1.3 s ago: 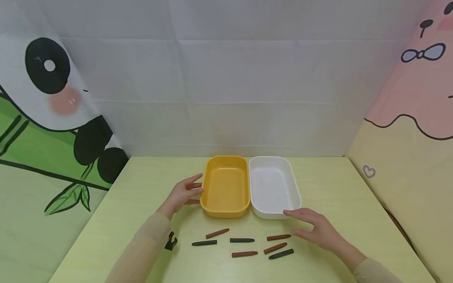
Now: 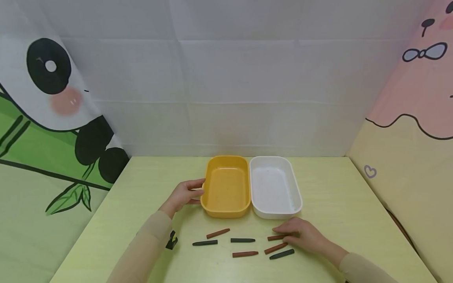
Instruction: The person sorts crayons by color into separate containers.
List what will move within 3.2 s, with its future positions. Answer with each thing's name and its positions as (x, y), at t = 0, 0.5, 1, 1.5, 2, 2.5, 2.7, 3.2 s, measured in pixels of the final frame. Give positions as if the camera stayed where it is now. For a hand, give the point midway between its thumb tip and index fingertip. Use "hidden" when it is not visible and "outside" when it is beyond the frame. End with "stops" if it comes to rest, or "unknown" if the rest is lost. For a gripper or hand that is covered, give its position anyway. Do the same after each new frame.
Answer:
brown crayon: (279, 237) (279, 236) (281, 234) (280, 228) (271, 214) (260, 200) (252, 195) (238, 185)
right hand: (271, 234) (271, 235) (273, 233) (272, 227) (264, 214) (252, 201) (244, 196) (231, 185)

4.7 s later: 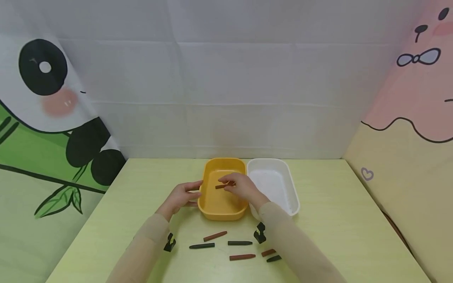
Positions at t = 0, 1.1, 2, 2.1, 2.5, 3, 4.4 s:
right hand: (216, 184) (247, 213) (264, 245) (265, 247) (267, 249) (270, 251) (272, 244)

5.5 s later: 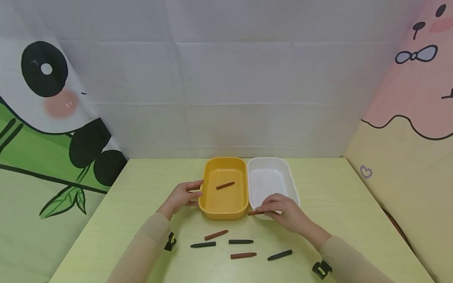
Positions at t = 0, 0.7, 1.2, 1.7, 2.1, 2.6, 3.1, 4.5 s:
brown crayon: (258, 212) (242, 197) (230, 188) (226, 180) (228, 181) (226, 184) (227, 193) (227, 193)
right hand: (255, 212) (238, 197) (227, 187) (222, 181) (223, 180) (221, 184) (220, 182) (232, 205)

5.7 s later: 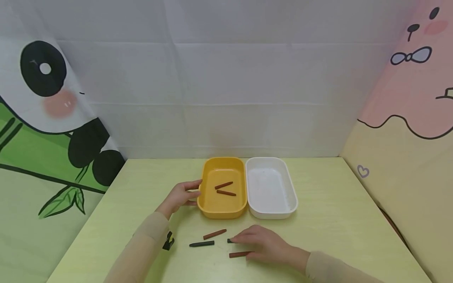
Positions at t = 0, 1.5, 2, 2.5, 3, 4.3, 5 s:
brown crayon: (241, 254) (241, 255) (240, 243) (238, 224) (235, 211) (223, 185) (224, 180)
right hand: (232, 248) (231, 252) (232, 242) (231, 224) (228, 213) (215, 185) (217, 180)

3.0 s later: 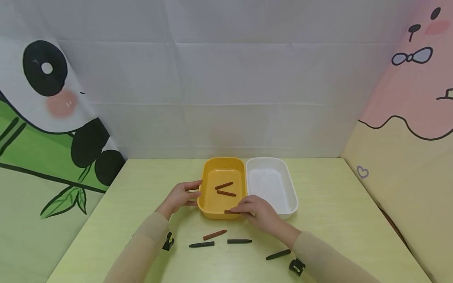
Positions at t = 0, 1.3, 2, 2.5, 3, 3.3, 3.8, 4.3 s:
brown crayon: (236, 211) (223, 185) (225, 180) (224, 181) (224, 186) stops
right hand: (229, 213) (216, 185) (218, 180) (218, 180) (218, 178) (219, 178) (218, 182) (215, 191)

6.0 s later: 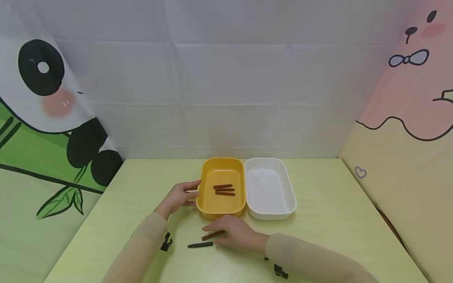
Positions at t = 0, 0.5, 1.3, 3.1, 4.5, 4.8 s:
brown crayon: (213, 235) (213, 235) (214, 236) (223, 199) stops
right hand: (203, 235) (204, 234) (203, 236) (211, 198) (212, 187) (217, 184)

